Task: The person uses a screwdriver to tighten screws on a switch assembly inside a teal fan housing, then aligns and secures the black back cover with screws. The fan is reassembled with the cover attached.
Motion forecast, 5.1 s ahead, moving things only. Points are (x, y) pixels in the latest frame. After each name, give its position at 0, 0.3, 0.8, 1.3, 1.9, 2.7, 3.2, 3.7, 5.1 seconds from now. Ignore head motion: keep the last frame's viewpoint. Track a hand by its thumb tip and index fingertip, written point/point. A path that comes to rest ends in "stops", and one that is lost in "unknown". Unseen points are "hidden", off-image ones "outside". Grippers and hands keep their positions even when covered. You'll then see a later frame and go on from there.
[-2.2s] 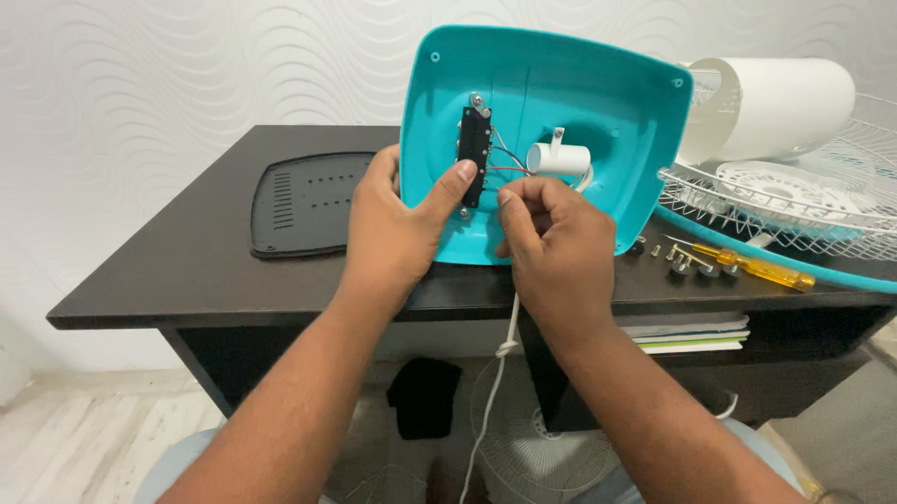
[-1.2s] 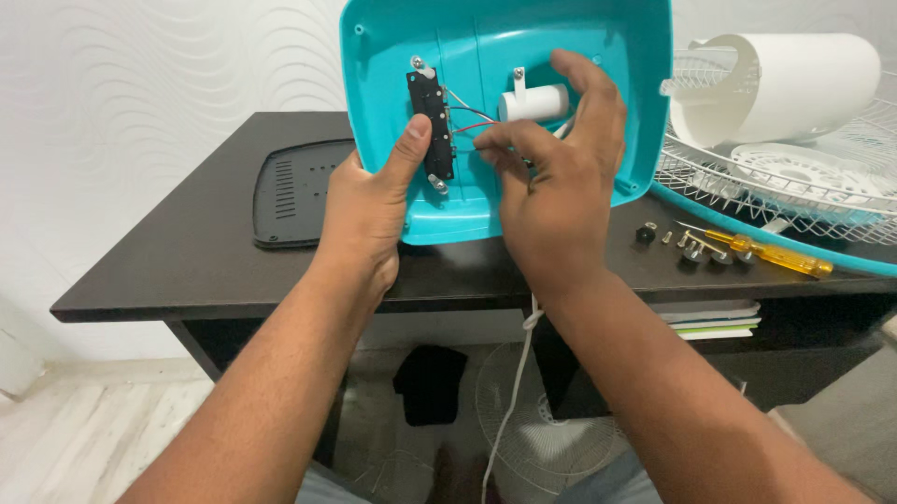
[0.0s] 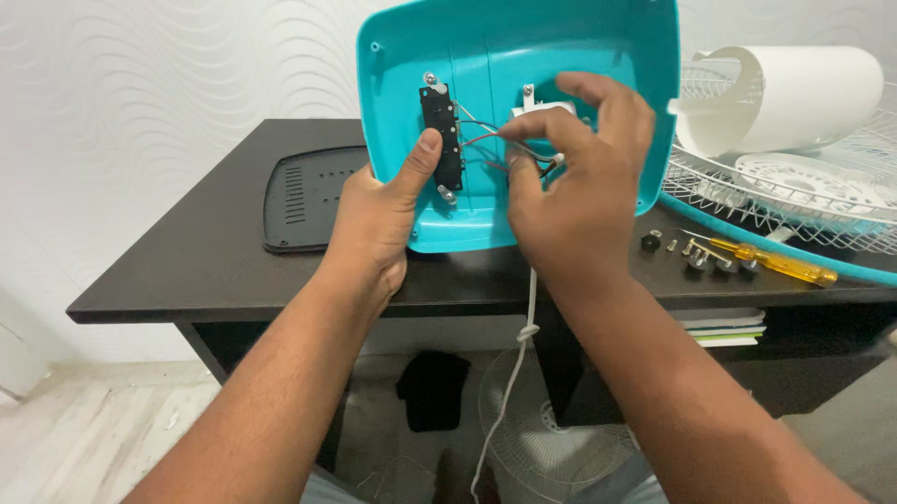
teal fan base housing: (519, 115) (520, 114) (534, 128) (537, 128) (531, 126) (534, 124) (538, 131) stops
white knotted power cord: (528, 332) (527, 335) (524, 342) (539, 337) (535, 384) (539, 370) (540, 376) (541, 379) (548, 389)
left hand: (434, 134)/(442, 136) (438, 131)/(444, 137) (450, 141)/(451, 155) (451, 137)/(453, 153) (449, 138)/(451, 162) (450, 136)/(452, 161) (453, 141)/(454, 158) (459, 144)/(455, 168) (417, 159)/(397, 154)
right hand: (514, 153)/(511, 142) (514, 172)/(505, 182) (523, 168)/(511, 184) (500, 174)/(492, 182) (482, 165)/(495, 187) (486, 168)/(477, 175) (500, 180)/(505, 197) (509, 181)/(504, 202) (508, 178)/(517, 223)

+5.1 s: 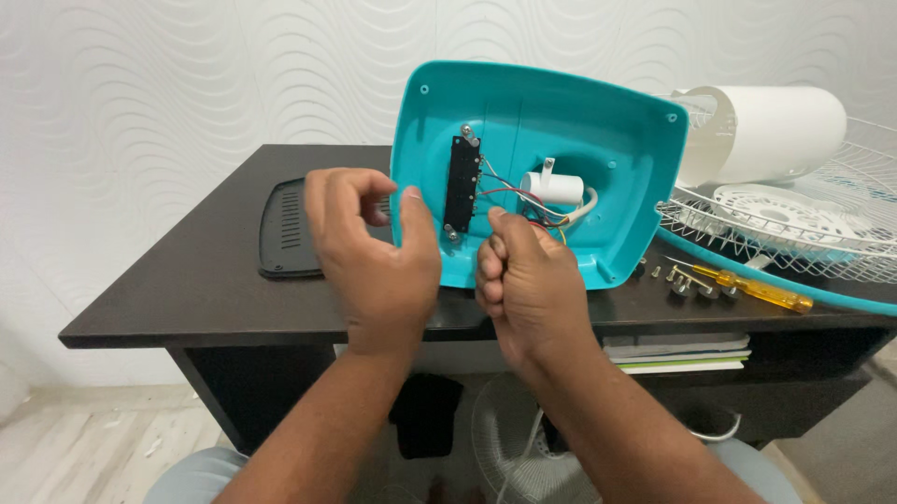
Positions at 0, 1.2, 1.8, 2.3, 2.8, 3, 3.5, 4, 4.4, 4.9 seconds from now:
white knotted power cord: (538, 417) (555, 395) (553, 384) (553, 383) (550, 382) (553, 386) (536, 371) stops
left hand: (409, 196)/(390, 191) (491, 229)/(493, 228) (474, 209)/(487, 218) (493, 223)/(498, 228) (491, 218)/(483, 251) (487, 219)/(478, 259) (411, 184)/(355, 159) (456, 198)/(429, 177) (461, 198)/(432, 183) (462, 203)/(432, 188)
right hand: (496, 212)/(505, 255) (507, 248)/(509, 218) (515, 240)/(519, 230) (513, 249)/(517, 238) (509, 251)/(516, 236) (509, 255)/(513, 244) (498, 233)/(503, 235) (490, 217)/(504, 234) stops

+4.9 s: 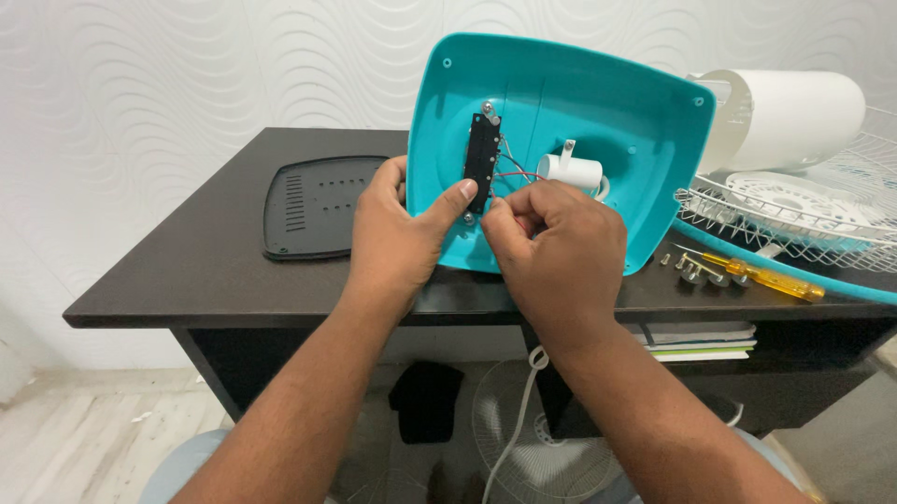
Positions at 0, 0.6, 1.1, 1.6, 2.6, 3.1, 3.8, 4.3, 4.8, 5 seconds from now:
white knotted power cord: (538, 358) (533, 359) (531, 354) (529, 362) (524, 355) (520, 361) (517, 364) (522, 363) (533, 364) (531, 364)
right hand: (496, 206)/(512, 225) (489, 201)/(502, 220) (492, 191)/(498, 208) (492, 196)/(503, 177) (486, 193)/(490, 174) (489, 199)/(492, 190) (497, 199)/(502, 206) (505, 197)/(505, 203) (506, 202)/(516, 203) (501, 208)/(516, 195)

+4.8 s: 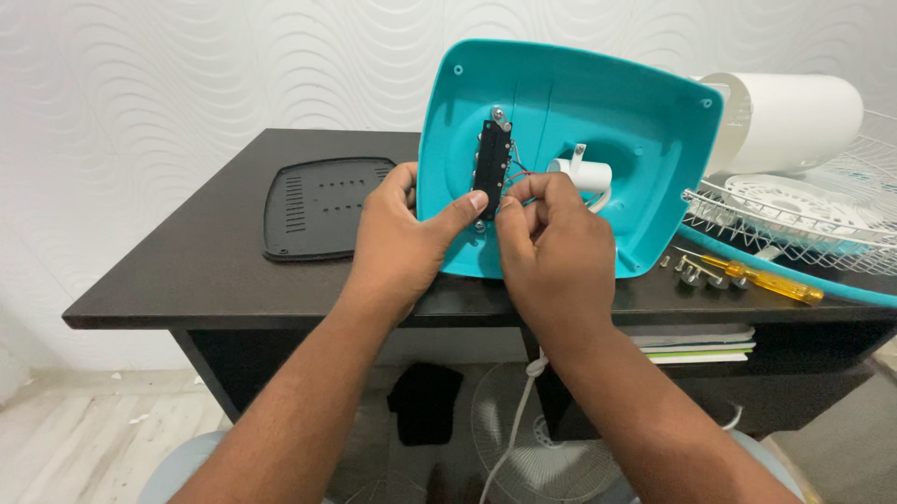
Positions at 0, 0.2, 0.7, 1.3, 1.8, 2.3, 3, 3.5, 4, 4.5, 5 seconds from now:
teal fan base housing: (568, 158) (567, 159) (568, 158) (568, 158) (568, 160) (557, 156) (699, 151) stops
black vented back cover: (324, 209) (324, 209) (324, 209) (324, 209) (324, 209) (324, 209) (331, 219) (313, 228) (153, 96) (467, 136) (545, 154)
left hand: (482, 197)/(455, 183) (481, 198)/(455, 181) (481, 195)/(456, 183) (481, 197)/(453, 182) (480, 196)/(452, 180) (449, 191)/(403, 163) (391, 311)/(343, 257) (275, 294)/(303, 259) outside/(38, 114) (337, 144)/(349, 123) (418, 153)/(393, 124)
right hand: (508, 204)/(518, 205) (504, 210)/(519, 197) (508, 194)/(511, 199) (506, 194)/(502, 205) (503, 205)/(507, 201) (612, 189)/(618, 211) (556, 210)/(564, 243) (558, 207)/(567, 234) (569, 208)/(562, 228) (674, 197)/(645, 157) (660, 210)/(678, 192)

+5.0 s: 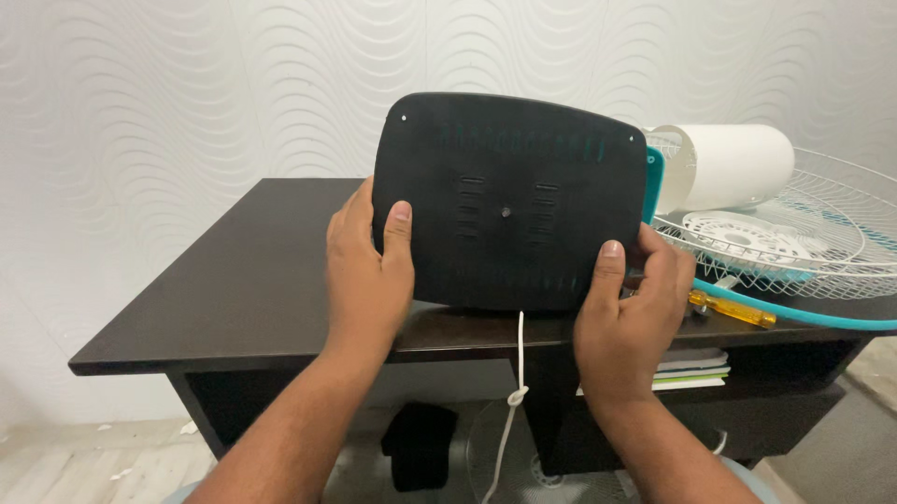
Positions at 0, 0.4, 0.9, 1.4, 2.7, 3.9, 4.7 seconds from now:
teal fan base housing: (653, 179) (653, 179) (653, 179) (653, 179) (653, 179) (653, 179) (600, 157)
black vented back cover: (507, 206) (477, 209) (468, 207) (465, 207) (461, 203) (472, 224) (484, 224)
white knotted power cord: (517, 396) (517, 396) (556, 403) (560, 379) (658, 292) (611, 299) (620, 254)
left hand: (403, 204)/(381, 179) (370, 211)/(378, 222) (365, 212)/(380, 217) (363, 211)/(377, 213) (352, 216)/(375, 222) (363, 217)/(386, 226) (379, 207)/(393, 221)
right hand: (613, 246)/(630, 230) (508, 295)/(627, 220) (551, 327)/(594, 280) (549, 379)/(579, 341) (669, 239)/(660, 245) (603, 304)/(651, 231) (620, 234)/(610, 219)

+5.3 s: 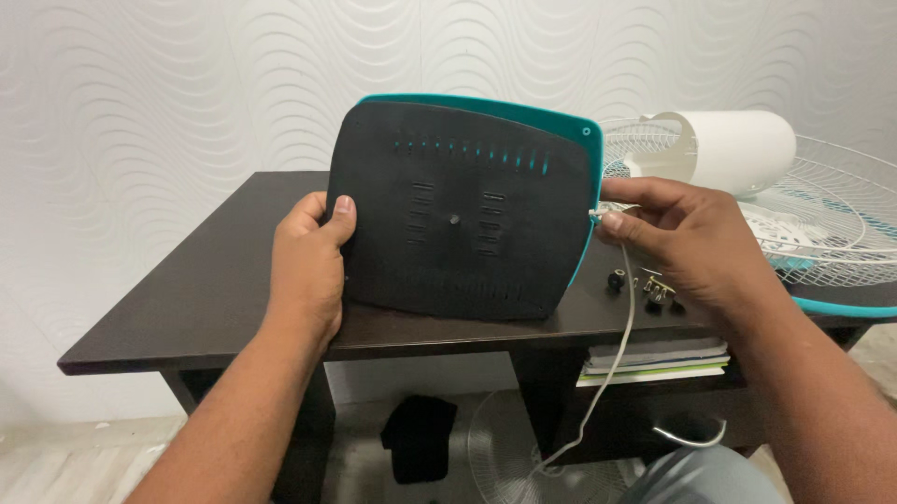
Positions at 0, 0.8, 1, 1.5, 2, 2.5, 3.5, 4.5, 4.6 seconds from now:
teal fan base housing: (580, 134) (552, 136) (552, 133) (564, 131) (565, 137) (561, 130) hidden hidden hidden
black vented back cover: (457, 214) (437, 205) (436, 203) (432, 203) (423, 202) (426, 202) (432, 191) (461, 191) (459, 190)
white knotted power cord: (605, 214) (586, 366) (585, 368) (588, 369) (590, 373) (590, 381) (590, 401) (578, 398) (578, 398)
left hand: (350, 195)/(366, 204) (324, 186)/(342, 184) (320, 190)/(339, 191) (318, 186)/(332, 184) (310, 190)/(325, 186) (309, 188)/(326, 185) (318, 167)/(328, 168) (342, 181)/(319, 177) (338, 182)/(312, 163)
right hand: (614, 222)/(605, 198) (579, 211)/(567, 202) (580, 204)/(566, 213) (582, 205)/(567, 213) (572, 208)/(558, 212) (567, 214)/(553, 212) (532, 234)/(546, 216) (572, 213)/(573, 194) (567, 212)/(574, 190)

